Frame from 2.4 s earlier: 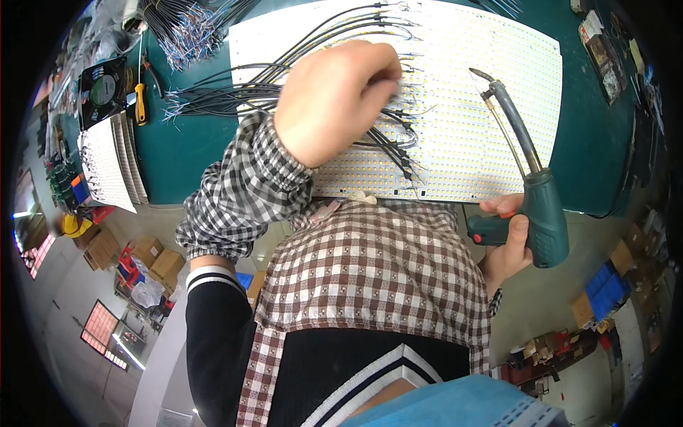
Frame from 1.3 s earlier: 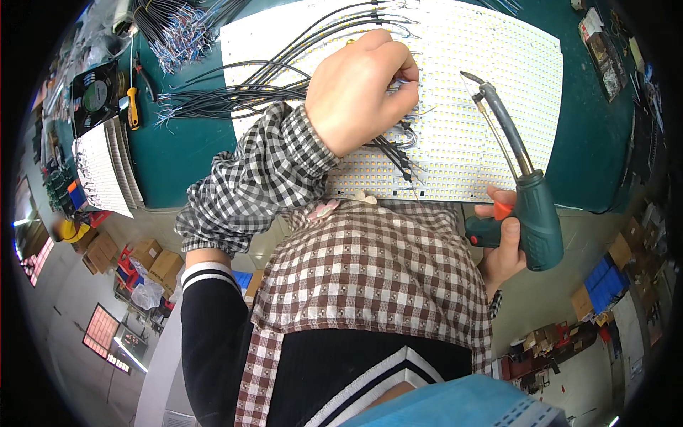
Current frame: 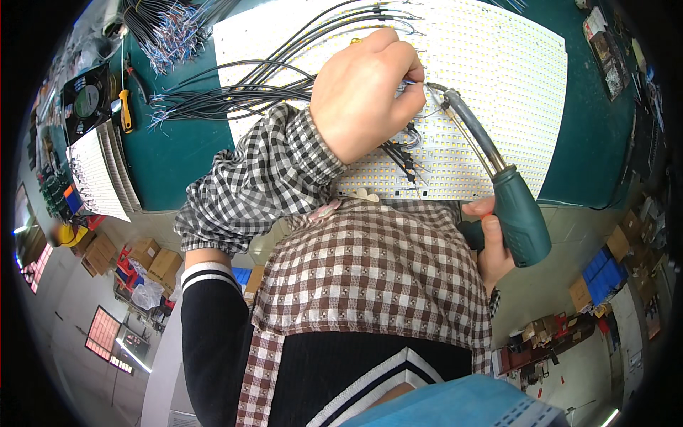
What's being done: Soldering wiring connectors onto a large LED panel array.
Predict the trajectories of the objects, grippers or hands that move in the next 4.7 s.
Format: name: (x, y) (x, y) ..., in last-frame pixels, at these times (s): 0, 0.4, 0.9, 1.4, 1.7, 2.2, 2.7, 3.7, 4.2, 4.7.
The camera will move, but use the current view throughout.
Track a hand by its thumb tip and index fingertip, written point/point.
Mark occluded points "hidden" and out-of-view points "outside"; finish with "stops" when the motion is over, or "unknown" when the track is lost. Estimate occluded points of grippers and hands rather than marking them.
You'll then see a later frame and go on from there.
green soldering gun: (513, 194) (514, 198) (520, 199) (539, 193) (556, 198) (562, 202) (563, 200) (557, 202) (546, 200) (537, 202)
black connector cable: hidden hidden hidden hidden (257, 70) (262, 68) (259, 58) (267, 64) (271, 66) (273, 63)
right hand: (488, 214)/(483, 205) (480, 217)/(485, 200) (490, 218)/(492, 203) (515, 212)/(514, 194) (534, 214)/(529, 189) (540, 223)/(542, 193) (541, 222)/(542, 192) (535, 228)/(538, 192) (525, 224)/(525, 191) (516, 227)/(509, 201)

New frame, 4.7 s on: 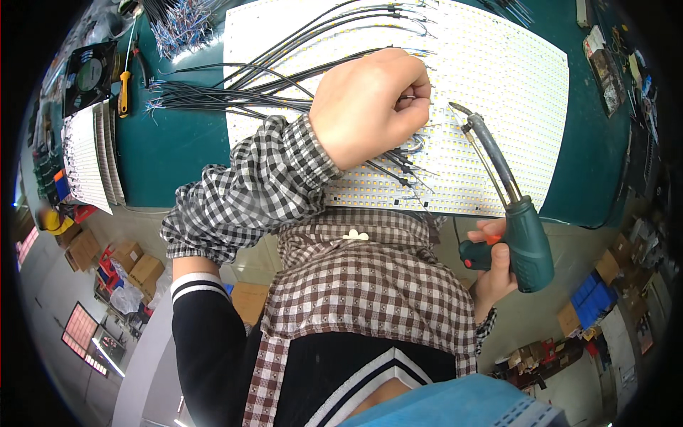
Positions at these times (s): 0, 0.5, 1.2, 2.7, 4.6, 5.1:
black connector cable: (282, 76) (282, 74) hidden (288, 54) (296, 65) (297, 64)
right hand: (503, 246)/(497, 221) (497, 240)/(491, 225) (493, 236)/(488, 223) (511, 248)/(511, 219) (491, 244)/(486, 229) (496, 248)/(491, 228)

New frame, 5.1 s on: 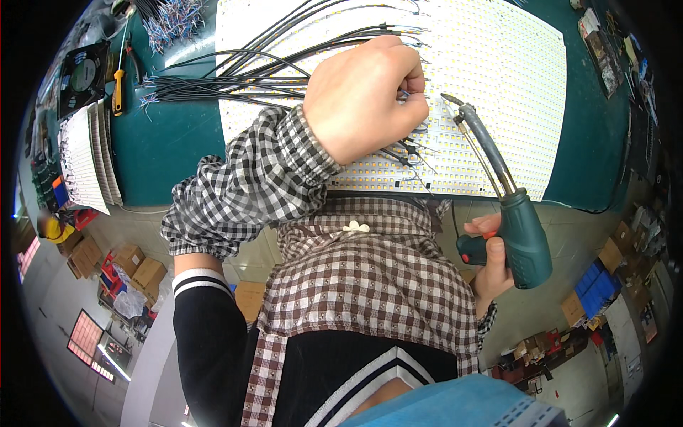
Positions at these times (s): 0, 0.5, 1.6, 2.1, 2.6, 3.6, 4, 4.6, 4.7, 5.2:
green soldering gun: (520, 217) (530, 215) (533, 214) (535, 218) (527, 223) (509, 215) (515, 218) (523, 219) stops
black connector cable: hidden hidden (288, 80) (287, 74) (291, 79) (292, 76) (292, 76) (291, 72) (289, 71) (292, 60)
left hand: (412, 97)/(406, 86) (393, 126)/(395, 113) (396, 100)/(398, 91) (411, 106)/(406, 94) (415, 105)/(409, 97) (415, 103)/(410, 97) (414, 102)/(409, 97) (401, 122)/(403, 108) (404, 116)/(405, 103) (413, 106)/(408, 96)
right hand: (495, 239)/(489, 219) (503, 237)/(501, 215) (513, 236)/(506, 212) (513, 234)/(510, 211) (502, 246)/(505, 212) (485, 235)/(479, 224) (484, 239)/(485, 227) (496, 236)/(495, 213) (499, 238)/(498, 212) (497, 238)/(502, 206)

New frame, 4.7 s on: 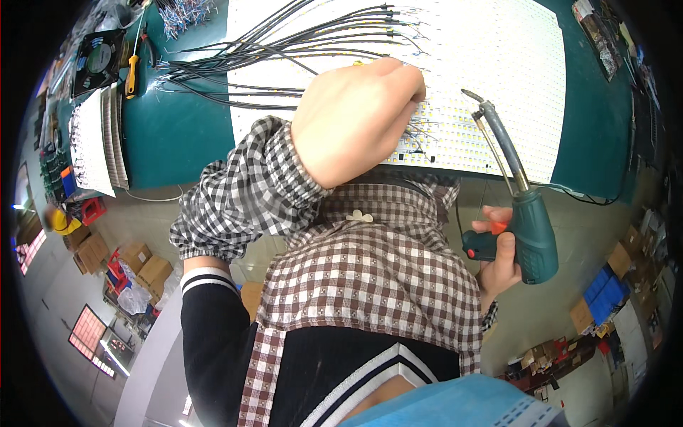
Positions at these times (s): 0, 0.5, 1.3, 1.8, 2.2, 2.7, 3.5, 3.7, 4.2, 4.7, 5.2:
green soldering gun: (530, 213) (530, 214) (521, 219) (517, 215) (513, 213) (521, 218) (536, 218) (535, 215) (531, 216) (523, 219) (515, 215)
right hand: (505, 233)/(504, 208) (504, 233)/(509, 202) (491, 238)/(492, 217) (495, 236)/(484, 224) (491, 234)/(482, 223) (491, 237)/(492, 215) (514, 236)/(516, 209) (514, 235)/(514, 208) (509, 237)/(511, 206) (497, 240)/(497, 214) (481, 238)/(484, 222)

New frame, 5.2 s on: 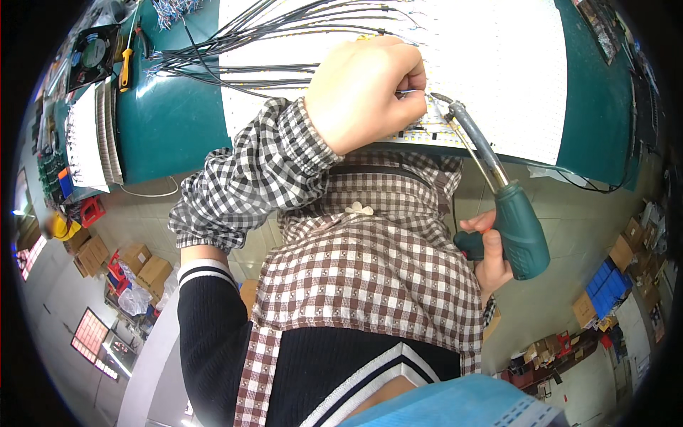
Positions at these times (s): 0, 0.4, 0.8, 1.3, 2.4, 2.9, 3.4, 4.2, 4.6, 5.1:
green soldering gun: (515, 208) (511, 206) (519, 210) (531, 207) (536, 204) (536, 204) (536, 208) (535, 213) (542, 201) (546, 208)
black connector cable: (254, 94) (254, 94) (254, 94) (254, 94) (257, 78) (258, 92) (263, 98) (257, 101) (262, 114) (268, 110)
right hand: (481, 232)/(485, 215) (482, 228)/(483, 216) (488, 232)/(489, 211) (505, 228)/(504, 205) (513, 222)/(508, 202) (513, 221)/(509, 201) (514, 226)/(510, 201) (506, 227)/(506, 202) (529, 222)/(523, 197) (533, 228)/(525, 205)

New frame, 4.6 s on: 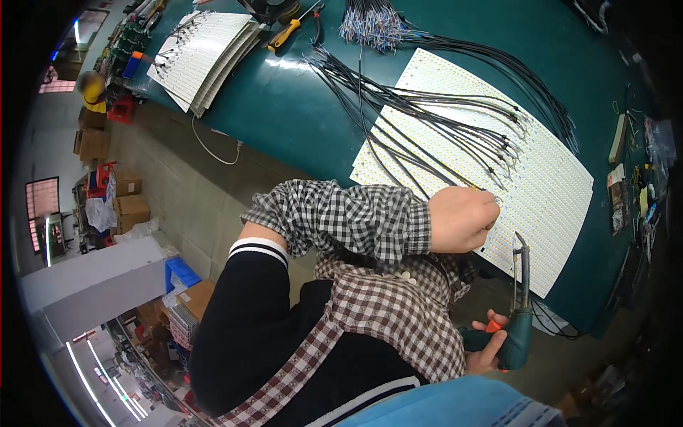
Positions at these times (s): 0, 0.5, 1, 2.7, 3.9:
green soldering gun: (519, 320) (519, 327) (511, 334) (497, 329) (510, 339)
black connector cable: (387, 173) (396, 175) (405, 178) hidden (406, 178)
right hand: (505, 331)/(505, 316) (505, 338)/(504, 323) (491, 339)/(497, 323) (476, 335)/(475, 327) (490, 348)/(495, 331)

